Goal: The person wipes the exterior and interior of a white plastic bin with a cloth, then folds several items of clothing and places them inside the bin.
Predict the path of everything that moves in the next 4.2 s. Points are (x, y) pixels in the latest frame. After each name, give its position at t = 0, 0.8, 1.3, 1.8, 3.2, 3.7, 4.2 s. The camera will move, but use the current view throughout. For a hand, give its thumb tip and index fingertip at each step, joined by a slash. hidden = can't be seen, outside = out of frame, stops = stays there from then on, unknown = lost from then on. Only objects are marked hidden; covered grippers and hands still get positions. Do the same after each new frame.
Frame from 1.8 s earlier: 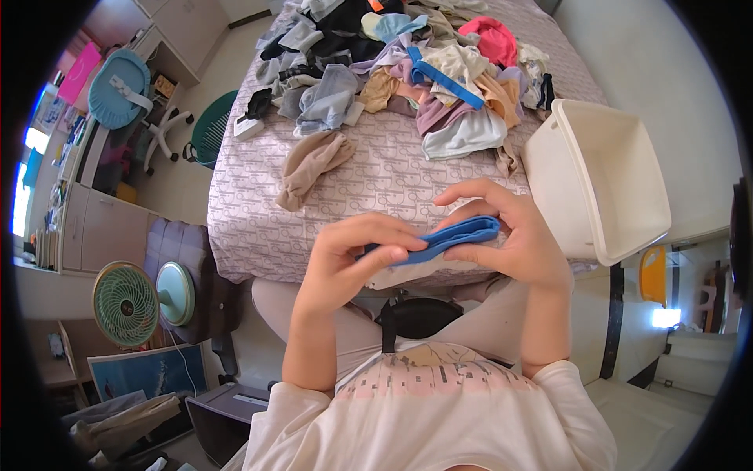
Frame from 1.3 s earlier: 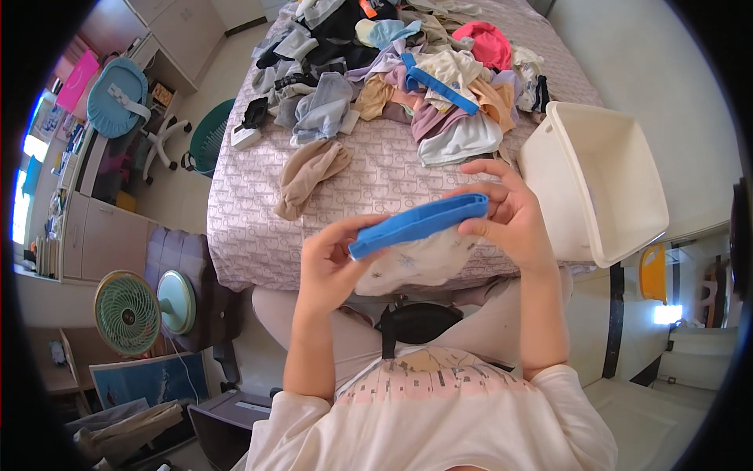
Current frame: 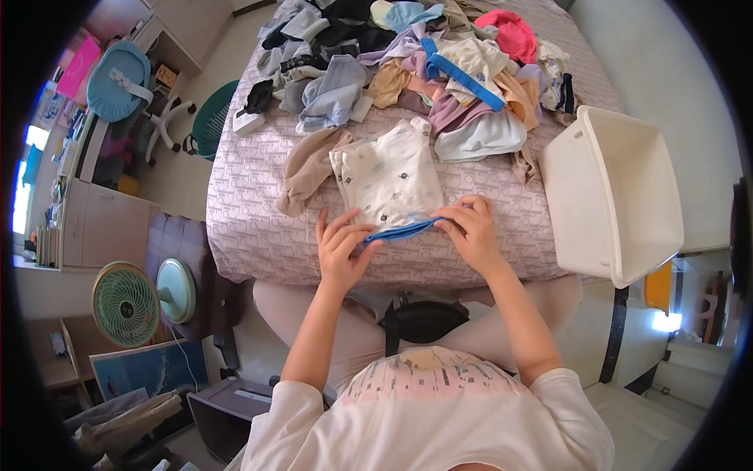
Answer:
white underwear with blue waistband and dark prints: (391, 183) (390, 183) (394, 189) (397, 203) (412, 206) (397, 204) (394, 208)
left hand: (375, 241)/(369, 235) (372, 237)/(370, 225) (369, 220)/(364, 216) (379, 240)/(368, 232) (388, 225)/(387, 207) (379, 198)/(375, 190) (377, 218)/(389, 199)
right hand: (437, 224)/(438, 214) (424, 228)/(422, 215) (425, 232)/(422, 218) (437, 228)/(440, 219) (449, 213)/(439, 198) (422, 213)/(421, 197) (422, 221)/(419, 206)

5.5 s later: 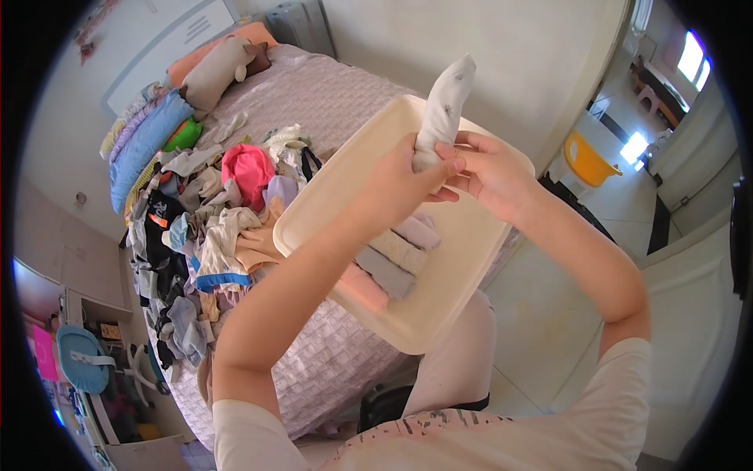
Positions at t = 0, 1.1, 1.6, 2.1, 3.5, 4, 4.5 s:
white underwear with blue waistband and dark prints: (442, 114) (404, 211) (400, 220) stops
cream underwear with blue waistband and blue-yellow dots: (224, 247) (224, 247) (224, 247) (224, 247) (244, 336) (263, 374) (248, 388)
left hand: (453, 168)/(441, 152) (402, 195)/(406, 191) (320, 170)/(345, 150) (292, 345)/(270, 330) (206, 364)/(197, 362) (196, 381)/(204, 373) (191, 390)/(199, 381)
right hand: (440, 150)/(435, 143) (412, 220)/(414, 209) (394, 162)/(405, 153) (252, 294)/(228, 278) (269, 286)/(262, 282) (280, 324)/(276, 312) (269, 335)/(266, 318)

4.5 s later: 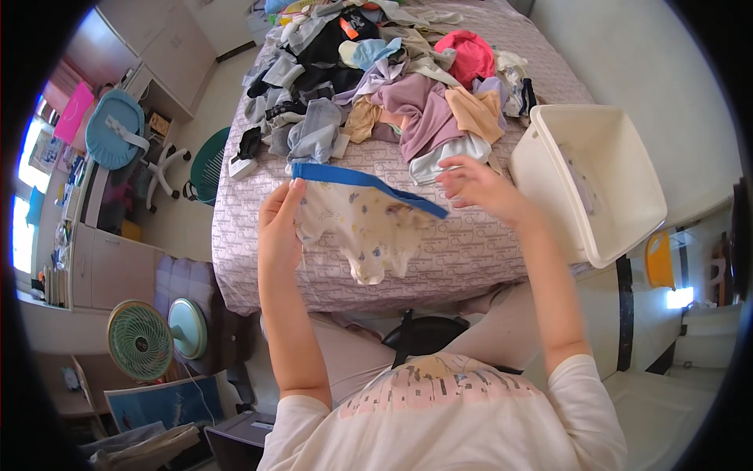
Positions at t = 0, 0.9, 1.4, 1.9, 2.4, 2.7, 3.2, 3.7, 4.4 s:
cream underwear with blue waistband and blue-yellow dots: (365, 221) (385, 212) (399, 191) (412, 251) (384, 148) (396, 210) (395, 203) stops
left hand: (297, 182)/(314, 180) (298, 184)/(311, 186) (391, 224)/(388, 199) (366, 211)/(367, 199) (362, 212)/(363, 194) (382, 268)/(382, 253) (381, 246)/(377, 241) (382, 248)/(375, 241) (381, 245)/(377, 235)
right hand: (445, 182)/(439, 169) (462, 180)/(460, 174) (400, 229)/(396, 199) (439, 226)/(436, 197) (442, 200)/(428, 183) (443, 250)/(435, 239) (434, 232)/(436, 227) (430, 240)/(430, 231) (436, 232)/(434, 223)

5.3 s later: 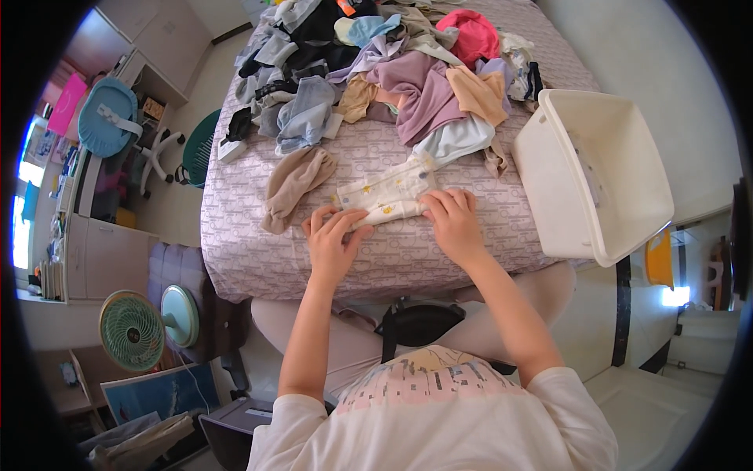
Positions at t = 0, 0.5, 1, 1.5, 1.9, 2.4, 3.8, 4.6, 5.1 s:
cream underwear with blue waistband and blue-yellow dots: (388, 195) (392, 200) (396, 206) (390, 203) (504, 223) (638, 164) (582, 167) (601, 168) (601, 168)
peach underwear: (478, 93) (478, 93) (478, 93) (478, 93) (478, 93) (478, 93) (478, 93) (479, 91) (481, 130)
left hand: (367, 228)/(363, 215) (360, 211)/(356, 203) (365, 212)/(359, 207) (363, 217)/(376, 200) (475, 197)/(501, 192) (631, 141)/(656, 131) (582, 143)/(587, 147) (414, 195)/(406, 166) (448, 170)/(403, 103)
right hand: (426, 214)/(424, 201) (424, 211)/(427, 199) (426, 207)/(431, 189) (409, 213)/(407, 193) (564, 268)/(582, 237) (644, 188)/(647, 179) (587, 202)/(585, 182) (464, 119)/(479, 93) (529, 59)/(491, 58)

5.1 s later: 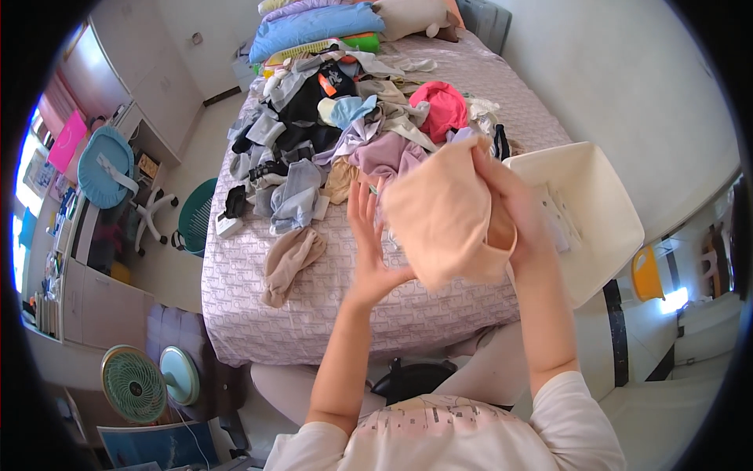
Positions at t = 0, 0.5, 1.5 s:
peach underwear: (447, 215) (375, 302) (372, 290)
left hand: (424, 248)/(382, 192) (341, 270)/(356, 263) (343, 298)/(356, 291)
right hand: (486, 143)/(454, 146) (424, 245)/(423, 231) (413, 265)/(420, 241)

